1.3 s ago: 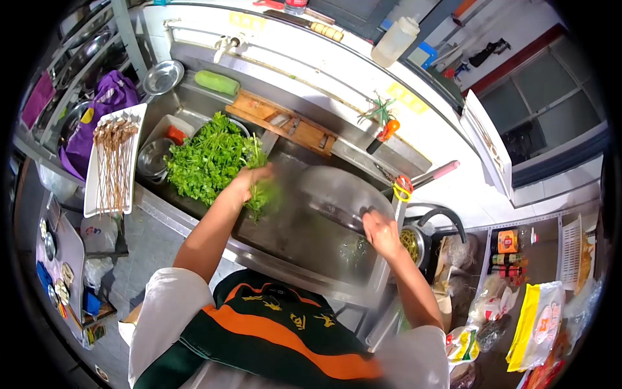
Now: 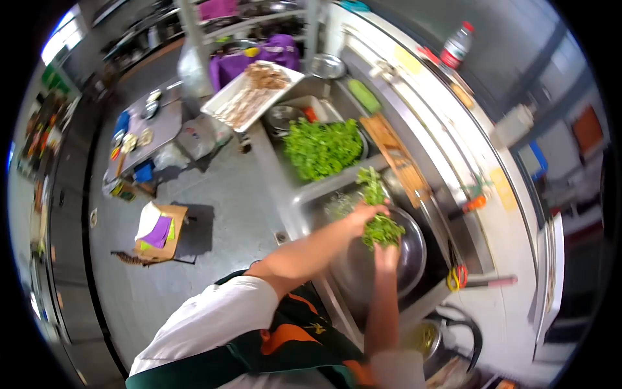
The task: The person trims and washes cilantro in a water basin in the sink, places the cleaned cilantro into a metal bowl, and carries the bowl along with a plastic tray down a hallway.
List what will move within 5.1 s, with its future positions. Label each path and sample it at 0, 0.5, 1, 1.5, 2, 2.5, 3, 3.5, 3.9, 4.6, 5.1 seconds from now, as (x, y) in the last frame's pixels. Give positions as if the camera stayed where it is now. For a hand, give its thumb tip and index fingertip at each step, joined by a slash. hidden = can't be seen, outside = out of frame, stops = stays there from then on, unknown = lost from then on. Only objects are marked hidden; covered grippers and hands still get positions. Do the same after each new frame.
small bunch of cilantro: (377, 209) (380, 227) (366, 212) (363, 202) (336, 194) (348, 192) (309, 137) hidden hidden (278, 133) (274, 117)
white tray of skewers: (252, 94) (252, 94) (252, 94) (252, 94) (252, 94) (252, 94) (252, 94) (253, 94) (281, 78) (551, 245) (558, 264)
left hand: (388, 212)/(387, 202) (383, 245)/(387, 230) (364, 219)/(367, 212) (364, 205)/(364, 196) (335, 208)/(336, 201) (351, 202)/(350, 200) (314, 133)/(308, 143) (291, 148)/(291, 153) (286, 142)/(290, 145) (277, 134)/(278, 138) (280, 117)/(280, 120)
right hand: (391, 232)/(391, 224) (383, 227)/(376, 222) (382, 235)/(378, 230) (377, 249)/(382, 246) (340, 250)/(343, 242) (354, 220)/(357, 221) (355, 131)/(357, 133) (267, 110)/(272, 112) (292, 102)/(296, 103) (554, 295)/(551, 294) (558, 299)/(559, 297)

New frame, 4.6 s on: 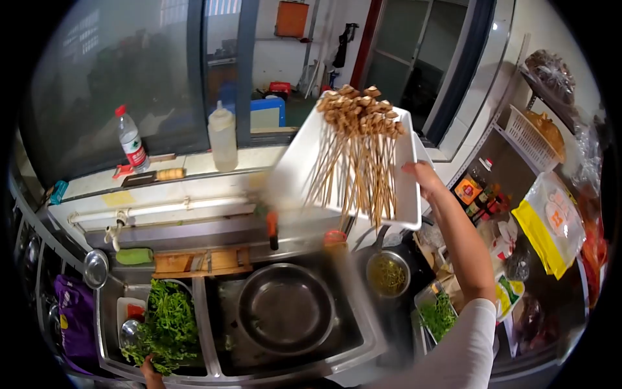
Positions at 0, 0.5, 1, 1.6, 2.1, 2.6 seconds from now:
small bunch of cilantro: (146, 354) (133, 362) (131, 355) (107, 343) (101, 337) (128, 306)
white tray of skewers: (352, 163) (373, 133) (384, 130) (383, 119) stops
left hand: (147, 356)/(151, 356) (134, 357)/(136, 357) (136, 348)/(132, 347) (108, 339)/(107, 337) (105, 335)/(103, 332) (132, 309)/(131, 305)
right hand: (404, 167)/(400, 167) (406, 140)/(405, 136) (423, 131)/(418, 140) (227, 251)/(226, 246) (194, 300)/(201, 292) (200, 305)/(209, 297)

